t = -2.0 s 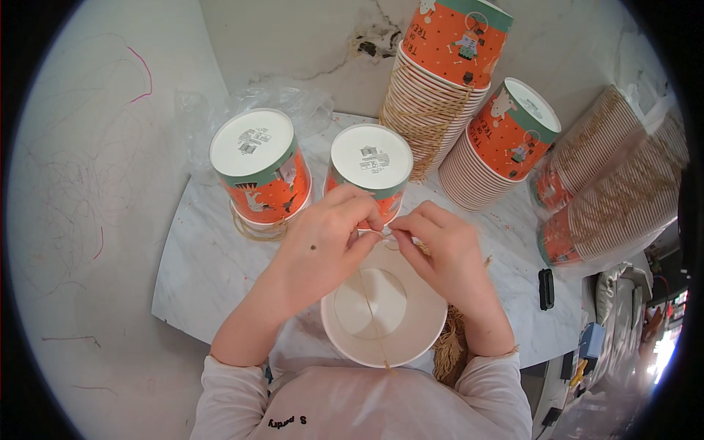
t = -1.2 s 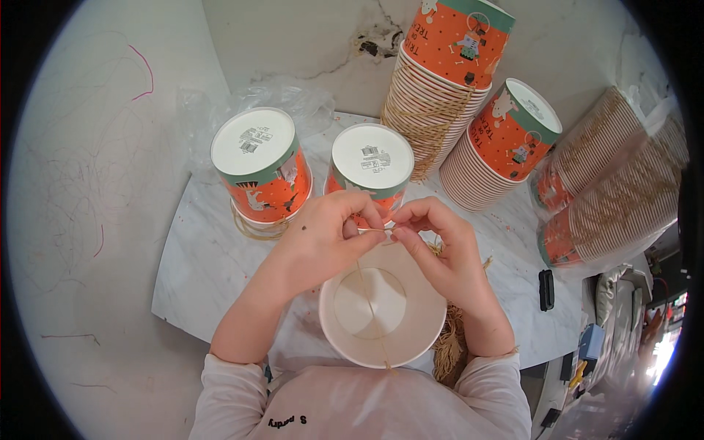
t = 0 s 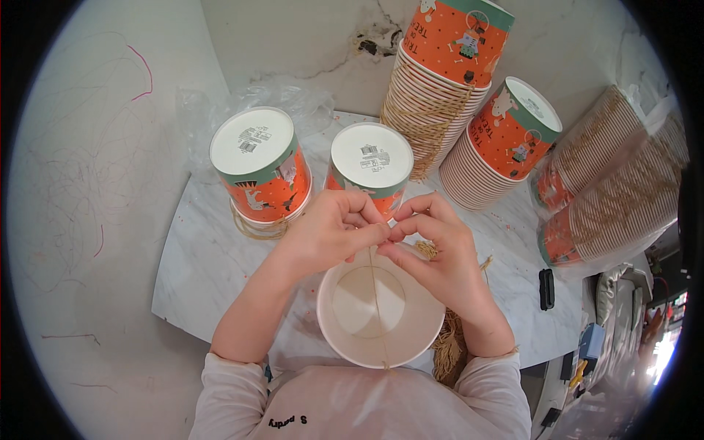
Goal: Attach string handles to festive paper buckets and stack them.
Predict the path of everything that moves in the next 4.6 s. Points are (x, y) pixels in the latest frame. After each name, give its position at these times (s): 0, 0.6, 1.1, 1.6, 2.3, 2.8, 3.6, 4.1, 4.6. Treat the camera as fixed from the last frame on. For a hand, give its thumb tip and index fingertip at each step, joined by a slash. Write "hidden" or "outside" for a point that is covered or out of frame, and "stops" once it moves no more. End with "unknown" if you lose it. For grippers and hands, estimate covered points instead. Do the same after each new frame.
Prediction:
orange festive paper bucket: (380, 306) (380, 304) (382, 307) (391, 304) (394, 304) (392, 306) (399, 300) stops
tan twine string: (374, 288) (372, 289) (380, 288) (389, 284) (393, 283) (392, 283) (389, 283) stops
left hand: (386, 227)/(379, 233) (381, 235)/(380, 235) (389, 230)/(389, 225) (403, 216)/(402, 210) (409, 225)/(408, 219) (408, 226)/(406, 220) (398, 223)/(399, 217) (389, 230)/(389, 228) (395, 223)/(392, 228)
right hand: (388, 251)/(395, 235) (391, 255)/(392, 243) (396, 252)/(401, 240) (417, 236)/(422, 225) (421, 228)/(425, 214) (419, 232)/(417, 220) (413, 230)/(407, 219) (412, 226)/(406, 221) (406, 229)/(402, 224)

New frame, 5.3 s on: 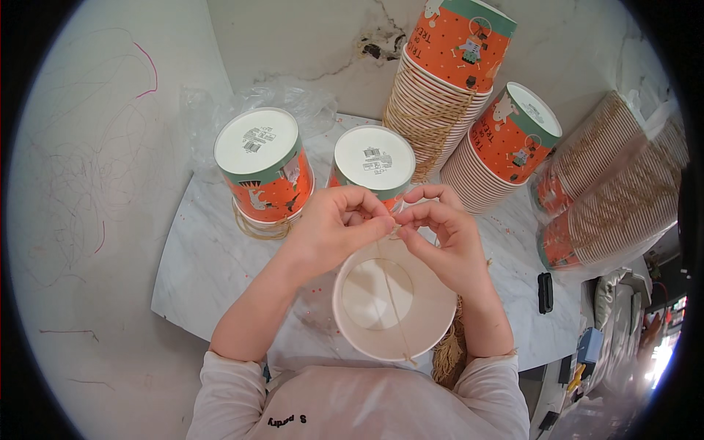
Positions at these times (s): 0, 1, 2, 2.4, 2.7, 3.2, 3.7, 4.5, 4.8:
orange festive paper bucket: (394, 297) (390, 306) (391, 322) (393, 331) (395, 331) (394, 328) stops
tan twine string: (387, 282) (379, 286) (377, 293) (379, 299) (386, 299) (382, 295) stops
left hand: (385, 224)/(383, 223) (392, 232)/(380, 224) (375, 255)/(368, 247) (376, 257)/(368, 250) (383, 253)/(376, 246) (378, 248)/(376, 240) (375, 247)/(376, 241) (379, 240)/(373, 219) (380, 243)/(373, 221)
right hand: (403, 235)/(399, 220) (398, 237)/(397, 231) (403, 249)/(402, 246) (409, 252)/(407, 250) (410, 254)/(411, 251) (412, 251)/(412, 248) (414, 256)/(412, 252) (391, 244)/(389, 242) (390, 250)/(392, 249)

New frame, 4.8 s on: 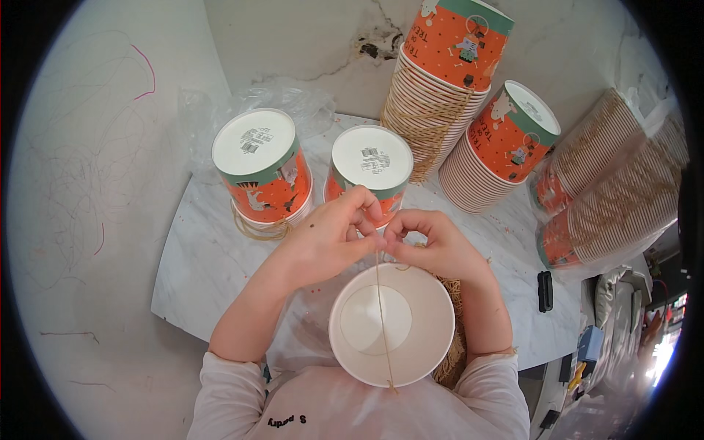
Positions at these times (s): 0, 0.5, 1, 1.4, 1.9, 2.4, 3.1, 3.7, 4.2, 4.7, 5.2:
orange festive paper bucket: (392, 323) (391, 324) (389, 322) (384, 313) (382, 313) (391, 311) (389, 312) (389, 314) (389, 314) (350, 309) (355, 309)
tan twine string: (380, 293) (370, 295) (347, 295) (339, 292) (370, 298) (368, 298) (372, 298) (373, 300) (371, 300) (352, 286) (349, 268)
left hand: (377, 243)/(370, 221) (366, 249)/(364, 221) (334, 252)/(331, 225) (325, 236)/(321, 222) (383, 257)/(374, 244) (374, 241)/(370, 233) (373, 241)/(369, 230) (368, 239)/(368, 228) (358, 239)/(361, 226) (343, 228)/(348, 213) (351, 226)/(368, 199)
right hand: (387, 250)/(390, 249) (397, 257)/(397, 250) (396, 253)/(397, 249) (398, 246)/(397, 246) (388, 242)/(388, 245) (386, 241)/(381, 246) (385, 244)/(381, 246) (384, 239)/(380, 245) (383, 242)/(379, 247) (381, 248)/(380, 249) (380, 264)/(387, 251)

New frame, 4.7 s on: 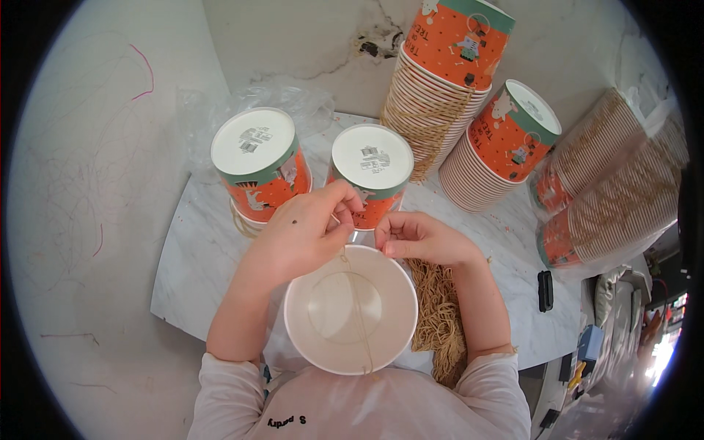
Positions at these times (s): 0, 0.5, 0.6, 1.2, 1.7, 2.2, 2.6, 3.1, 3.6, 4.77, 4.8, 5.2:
orange festive paper bucket: (351, 309) (356, 309) (354, 309) (386, 280) (419, 259) (425, 226) (378, 185) (257, 118) (234, 124) (263, 161) stops
tan twine string: (353, 286) (349, 268) (353, 250) (314, 221) (335, 244) (397, 220) (323, 244) (263, 176) (253, 219) stops
left hand: (344, 227)/(349, 213) (352, 226)/(369, 199) (345, 214)/(360, 187) (300, 224)/(304, 201) (339, 254)/(356, 219) (364, 207)/(360, 213) (267, 137)/(310, 134) (171, 134)/(192, 96) (183, 135)/(198, 107) (203, 123)/(236, 143) (202, 124)/(235, 143) (207, 128)/(238, 147)
right hand: (382, 248)/(381, 249) (381, 264)/(388, 251) (381, 263)/(388, 251) (428, 248)/(433, 235) (474, 227)/(484, 216) (488, 267)/(501, 267) (444, 269)/(452, 272) (317, 172)/(351, 89) (269, 153)/(294, 91) (277, 197)/(315, 147) (278, 196)/(317, 145) (276, 199)/(310, 144)

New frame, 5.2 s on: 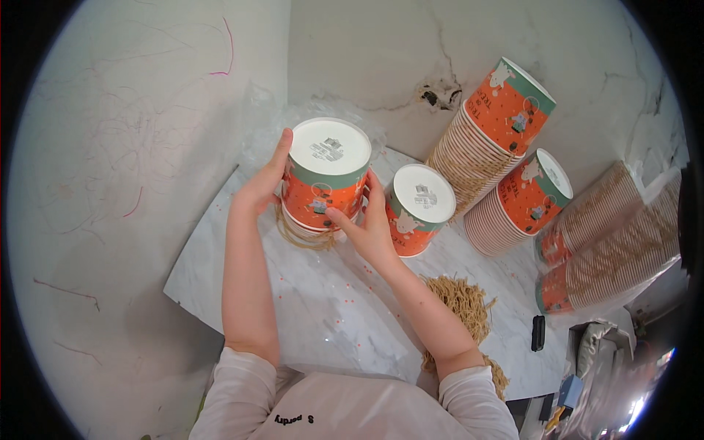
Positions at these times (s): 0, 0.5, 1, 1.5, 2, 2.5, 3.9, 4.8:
orange festive paper bucket: (417, 209) (417, 209) (417, 209) (417, 209) (420, 211) (445, 190) (460, 216) (429, 233)
left hand: (286, 128)/(295, 154) (295, 135)/(292, 152) (296, 135)/(286, 145) (394, 191)/(388, 159) (406, 225)/(408, 208) (396, 192)/(390, 179) (419, 248)/(395, 167) (409, 275)/(417, 251)
right hand: (330, 211)/(369, 170) (329, 212)/(369, 173) (351, 321)/(345, 292) (464, 410)/(472, 412) (474, 411)/(487, 404) (522, 246)/(529, 232) (482, 269)/(485, 253) (452, 272)/(450, 266)

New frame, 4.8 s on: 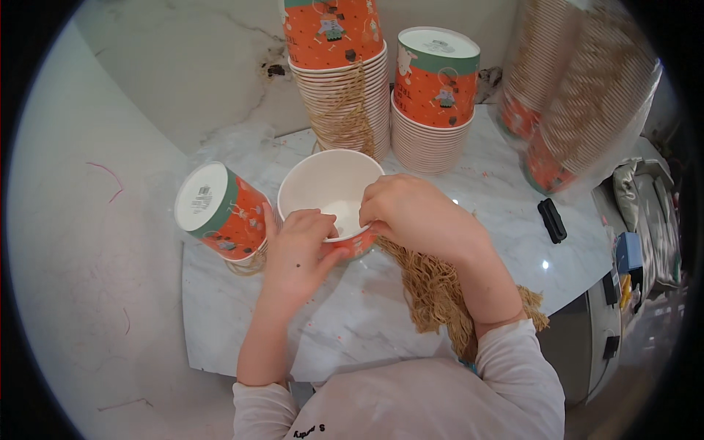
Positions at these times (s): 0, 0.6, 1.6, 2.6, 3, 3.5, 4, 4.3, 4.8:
tan twine string: hidden hidden (363, 270) (364, 233) (347, 207) (322, 217) (334, 241) (327, 246) (322, 249)
left hand: (340, 253)/(333, 226) (409, 283)/(414, 272) (326, 262)/(329, 257) (304, 272)/(305, 272) (264, 242)/(266, 242) (273, 239)/(273, 236) (316, 248)/(314, 243) (316, 254)/(313, 248) (311, 254)/(310, 250)
right hand: (379, 225)/(374, 221) (395, 220)/(382, 194) (399, 276)/(391, 248) (414, 209)/(411, 193) (442, 172)/(447, 155) (475, 152)/(484, 135) (333, 259)/(324, 231) (334, 251)/(330, 239) (336, 248)/(335, 240)

